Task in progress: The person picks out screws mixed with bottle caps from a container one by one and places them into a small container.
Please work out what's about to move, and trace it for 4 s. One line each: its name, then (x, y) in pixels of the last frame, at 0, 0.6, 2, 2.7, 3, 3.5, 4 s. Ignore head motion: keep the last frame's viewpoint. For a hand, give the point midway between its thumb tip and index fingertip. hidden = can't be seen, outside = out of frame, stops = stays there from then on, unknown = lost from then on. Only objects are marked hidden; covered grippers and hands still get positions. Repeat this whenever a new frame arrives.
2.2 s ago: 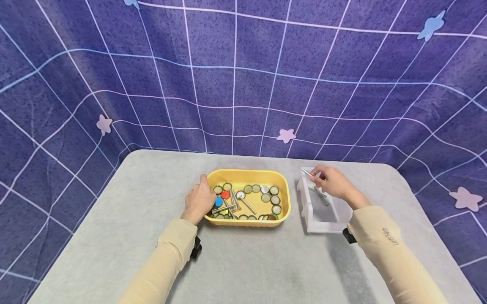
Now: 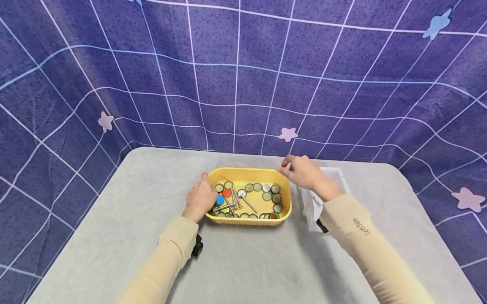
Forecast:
silver screw: (250, 204) (250, 204) (252, 200) (252, 197) (253, 193) (261, 181) (277, 170)
right hand: (275, 169) (253, 191) (247, 201) (247, 201) (248, 196) (258, 186) (274, 174)

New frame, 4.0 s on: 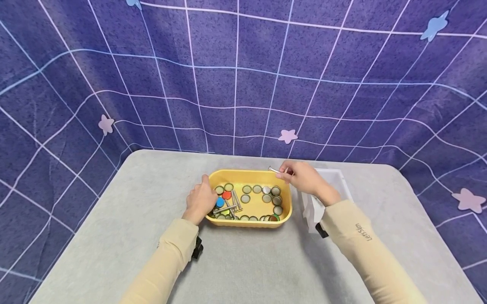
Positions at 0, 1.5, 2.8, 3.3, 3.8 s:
silver screw: (276, 171) (320, 186) stops
right hand: (273, 176) (315, 179) (253, 186) (226, 203) (220, 212)

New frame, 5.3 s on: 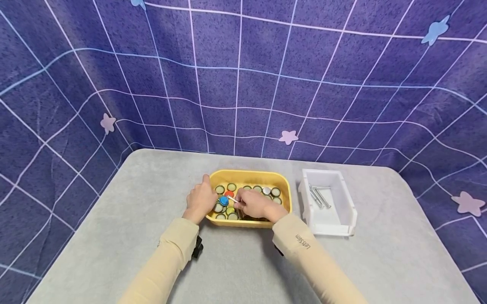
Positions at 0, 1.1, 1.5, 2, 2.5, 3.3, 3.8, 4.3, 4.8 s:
silver screw: (234, 200) (245, 189) (253, 187) (266, 180) (288, 172) (318, 181) (321, 194) stops
right hand: (231, 205) (243, 195) (249, 191) (264, 185) (285, 177) (315, 185) (313, 181) (290, 172) (259, 185)

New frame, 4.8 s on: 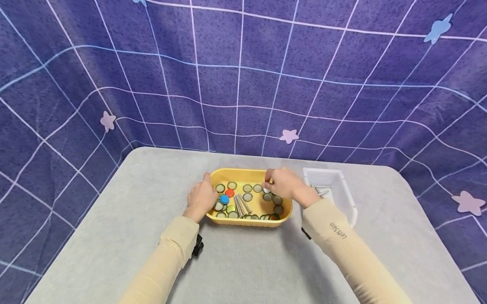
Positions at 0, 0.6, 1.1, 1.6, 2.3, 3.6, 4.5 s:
silver screw: (241, 205) (241, 205) (241, 205) (245, 201) (250, 199) (265, 181) (296, 171)
right hand: (259, 185) (242, 200) (241, 211) (242, 210) (246, 207) (260, 188) (290, 177)

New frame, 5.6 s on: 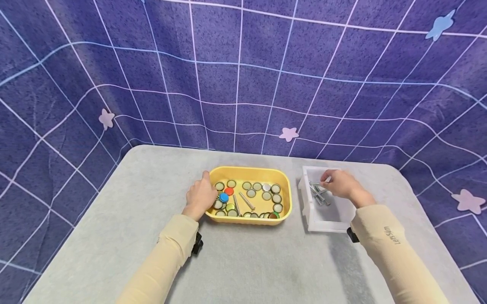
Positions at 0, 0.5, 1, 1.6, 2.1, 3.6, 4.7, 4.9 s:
silver screw: (247, 201) (247, 201) (247, 201) (247, 201) (247, 201) (248, 199) (250, 190) (252, 189)
right hand: (316, 183) (313, 177) (293, 174) (261, 184) (246, 197) (244, 204) (243, 197) (245, 195)

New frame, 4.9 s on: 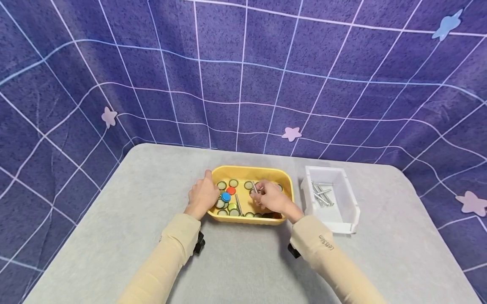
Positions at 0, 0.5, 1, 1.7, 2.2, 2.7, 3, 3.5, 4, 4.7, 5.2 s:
silver screw: (255, 188) (265, 180) (282, 170) (317, 166) (334, 176) (329, 195) (329, 195) hidden hidden hidden hidden
right hand: (248, 194) (258, 185) (277, 176) (311, 171) (326, 180) (321, 178) (316, 173) (295, 167) (267, 179) (239, 202) (234, 211)

